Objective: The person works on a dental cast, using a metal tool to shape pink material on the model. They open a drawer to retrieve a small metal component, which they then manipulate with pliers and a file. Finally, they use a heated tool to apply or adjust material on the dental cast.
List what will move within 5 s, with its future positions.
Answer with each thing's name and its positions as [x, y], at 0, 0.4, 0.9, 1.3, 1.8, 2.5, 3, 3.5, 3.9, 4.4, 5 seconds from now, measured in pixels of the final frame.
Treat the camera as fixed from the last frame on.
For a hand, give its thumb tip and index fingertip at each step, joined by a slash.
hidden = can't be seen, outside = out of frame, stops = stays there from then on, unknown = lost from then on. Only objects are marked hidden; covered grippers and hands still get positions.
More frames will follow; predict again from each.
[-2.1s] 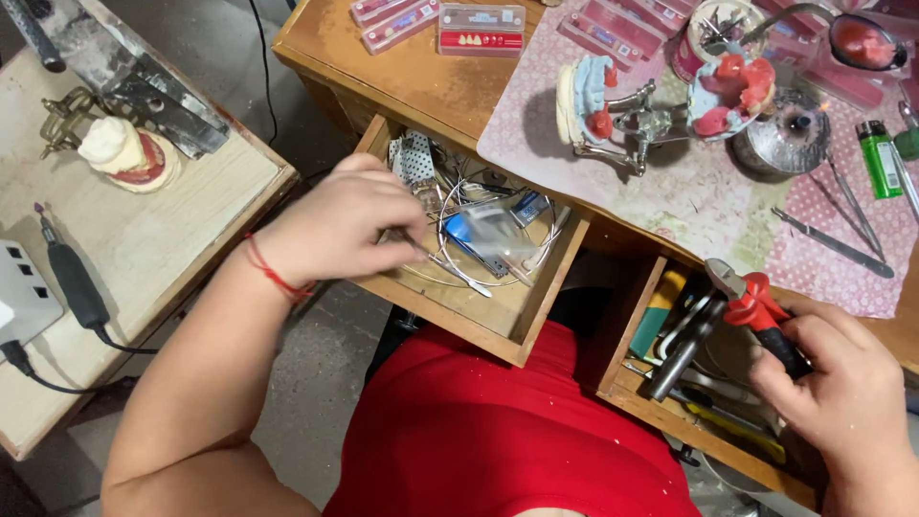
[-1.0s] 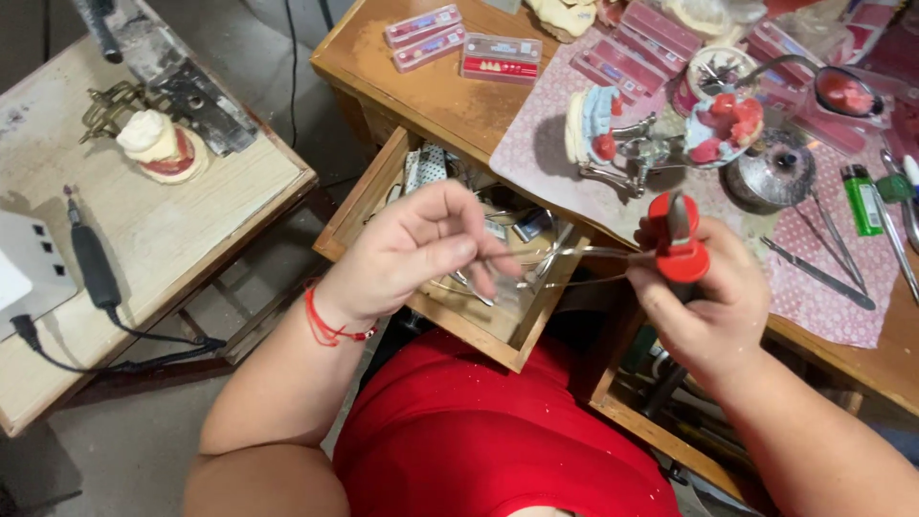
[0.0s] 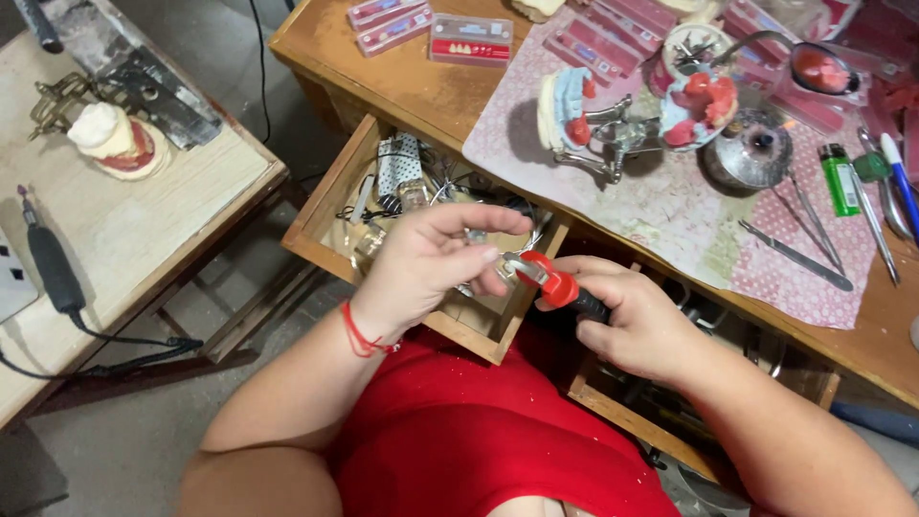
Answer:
red-handled wire cutters: [554, 286] [558, 272] [556, 276] [553, 276] [553, 279] [550, 294] [541, 306] [639, 331] [741, 359] [750, 348] hidden
wooden drawer of wires and small parts: [424, 237] [424, 237] [424, 237] [424, 237] [424, 237] [424, 237] [424, 237] [424, 237] [424, 237] [408, 236] [464, 178]
wooden drawer of hand tools: [699, 376] [699, 376] [699, 376] [699, 376] [699, 376] [699, 376] [699, 376] [699, 376] [699, 376] [704, 379] [744, 311]
coil of wire with clear plastic tag: [438, 258] [438, 258] [440, 255] [439, 252] [437, 252] [426, 249] [445, 222] [413, 253] [437, 234] [412, 242] hidden
short piece of wire: hidden hidden hidden hidden hidden hidden hidden [479, 288] [498, 280] hidden hidden
left hand: [498, 250]/[513, 213] [503, 265]/[525, 226] [503, 278]/[528, 242] [502, 279]/[529, 243] [499, 281]/[528, 244] [522, 295]/[530, 288] [522, 304]/[520, 306] [464, 338]/[451, 340] [478, 289]/[466, 285] [369, 297]/[367, 296] [418, 195]/[420, 207]
right hand: [574, 323]/[546, 306] [578, 317]/[551, 295] [582, 315]/[557, 305] [581, 313]/[556, 305] [581, 314]/[555, 308] [575, 312]/[550, 256] [558, 304]/[554, 276] [676, 380]/[656, 330] [709, 402]/[761, 346] [695, 465]/[771, 382] [888, 209]/[890, 206]

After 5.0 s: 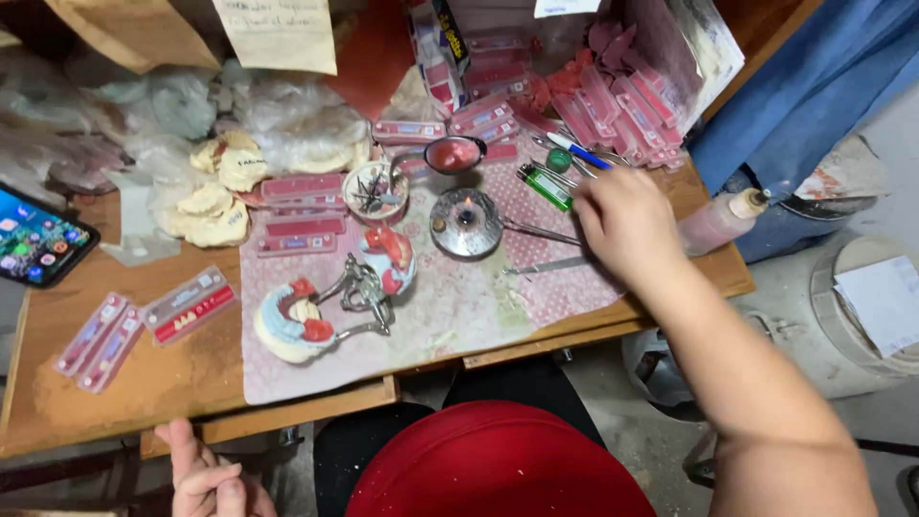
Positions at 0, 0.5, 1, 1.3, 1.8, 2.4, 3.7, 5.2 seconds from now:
steel dental pliers: [584, 167] [579, 154] [574, 141] [616, 87] [569, 258] [470, 341] [473, 351] [453, 402]
short piece of wire: hidden hidden hidden hidden hidden [414, 389] [421, 395] [411, 416]
small green cap: [559, 159] [543, 104] [527, 98] stops
left hand: [232, 475]/[245, 479] [216, 465]/[209, 440] [233, 477]/[242, 477] [238, 477]/[243, 477] [323, 447]/[334, 442] [391, 416]/[404, 400] [408, 405]/[402, 407] [398, 437]/[385, 436]
right hand: [578, 203]/[578, 198] [559, 126]/[565, 118] [590, 169]/[595, 147] [622, 109]/[624, 108] [542, 311]/[529, 309] [437, 393]/[438, 382] [433, 394]/[435, 380] [451, 411]/[426, 427]

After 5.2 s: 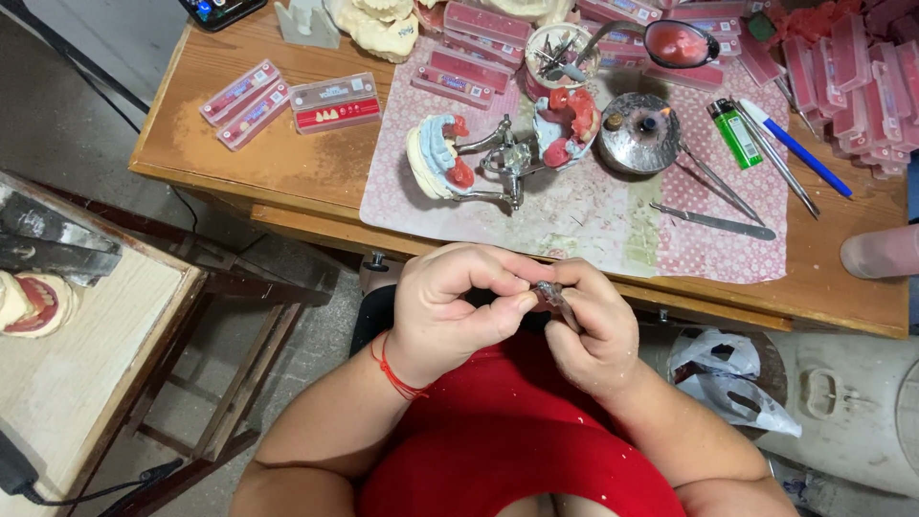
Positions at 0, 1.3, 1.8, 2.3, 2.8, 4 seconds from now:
steel dental pliers: [557, 303] [569, 313] [566, 316] [567, 329] [601, 271] [589, 296]
short piece of wire: [536, 292] [556, 317] [552, 314] [553, 327] [545, 305] [538, 291]
left hand: [537, 299]/[524, 292] [550, 318]/[548, 322] [546, 318]/[541, 317] [545, 324]/[542, 329] [540, 309]/[538, 307] [535, 296]/[529, 287]
right hand: [558, 309]/[532, 311] [543, 306]/[547, 314] [544, 304]/[553, 329] [547, 313]/[553, 348] [549, 311]/[544, 293] [558, 318]/[546, 300]

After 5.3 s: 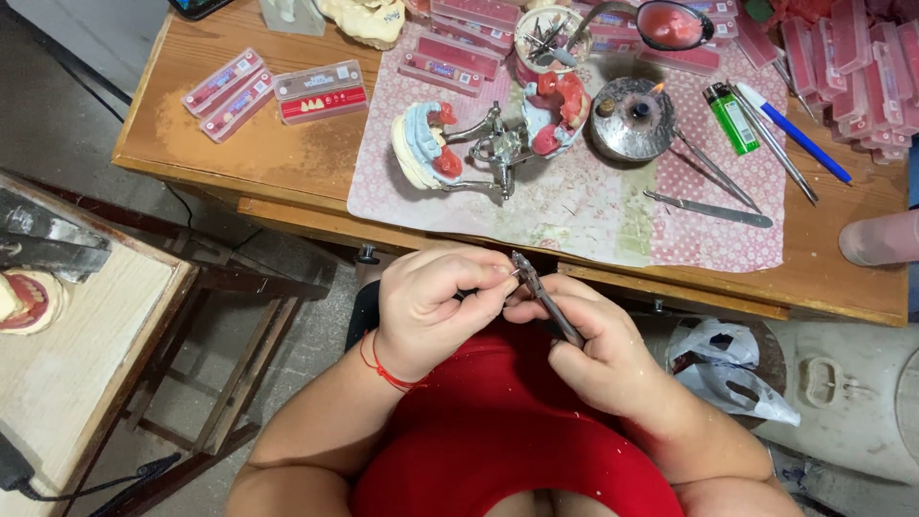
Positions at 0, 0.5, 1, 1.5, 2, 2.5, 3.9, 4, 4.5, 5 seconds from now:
steel dental pliers: [544, 297] [545, 298] [553, 293] [541, 292] [549, 320] [542, 308] [598, 262] [600, 262] [557, 272] [541, 272]
short piece of wire: [514, 273] [512, 275] [521, 267] [512, 268] [517, 300] [503, 285] [539, 300] [541, 300] [543, 313] [550, 320]
left hand: [509, 277]/[506, 280] [507, 279]/[505, 281] [522, 289]/[515, 263] [515, 279]/[524, 263] [523, 309]/[522, 303] [499, 295]/[504, 289] [532, 299]/[535, 301] [535, 304]/[537, 307] [539, 315]/[545, 298] [548, 318]/[553, 316]
right hand: [553, 344]/[510, 316] [561, 341]/[516, 321] [559, 320]/[528, 318] [550, 315]/[523, 319] [549, 350]/[539, 373] [561, 336]/[540, 349] [543, 302]/[543, 281] [544, 306]/[545, 287] [545, 317]/[536, 314] [547, 314]/[546, 321]

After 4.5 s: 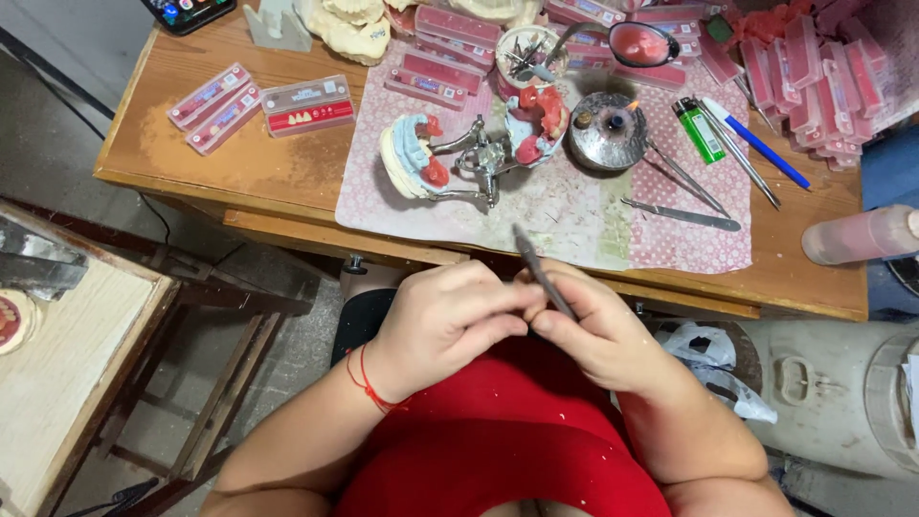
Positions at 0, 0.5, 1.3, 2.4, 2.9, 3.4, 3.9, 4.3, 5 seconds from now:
steel dental pliers: [541, 273] [526, 273] [531, 250] [571, 239] [541, 289] [552, 246] [553, 268] [558, 258] [552, 278]
short piece of wire: [528, 312] [536, 318] [544, 289] [541, 295] [502, 296] [515, 288] [522, 295] [515, 286] [500, 279]
left hand: [525, 314]/[530, 296] [534, 316]/[539, 314] [541, 297]/[541, 289] [539, 298]/[533, 292] [497, 288]/[494, 288] [510, 295]/[514, 301] [518, 306]/[513, 302] [510, 294]/[508, 294] [500, 290]/[497, 293]
right hand: [530, 315]/[522, 314] [533, 313]/[532, 321] [542, 288]/[529, 297] [551, 285]/[548, 286] [523, 315]/[510, 311] [519, 294]/[524, 287] [530, 295]/[530, 290] [542, 279]/[556, 277] [581, 266]/[569, 276]

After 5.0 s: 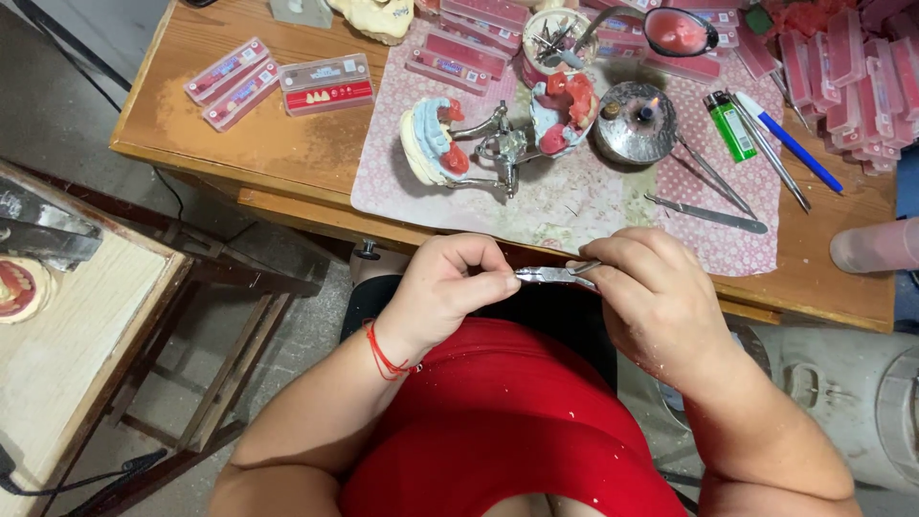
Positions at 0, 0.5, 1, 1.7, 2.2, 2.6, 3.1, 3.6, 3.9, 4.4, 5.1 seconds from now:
left hand: [514, 285]/[511, 288] [513, 285]/[510, 288] [514, 284]/[512, 289] [513, 284]/[512, 288] [512, 284]/[511, 289] [512, 285]/[512, 289] [514, 286]/[512, 291] [532, 314]/[529, 297] [530, 295]/[527, 304] [529, 285]/[522, 299] [533, 291]/[529, 302]
right hand: [600, 265]/[587, 275] [602, 265]/[589, 275] [595, 267]/[588, 278] [600, 268]/[590, 280] [599, 269]/[589, 278] [598, 270]/[589, 278] [601, 272]/[593, 284] [613, 267]/[612, 283] [610, 272]/[611, 287] [614, 275]/[615, 287] [616, 278]/[621, 289]

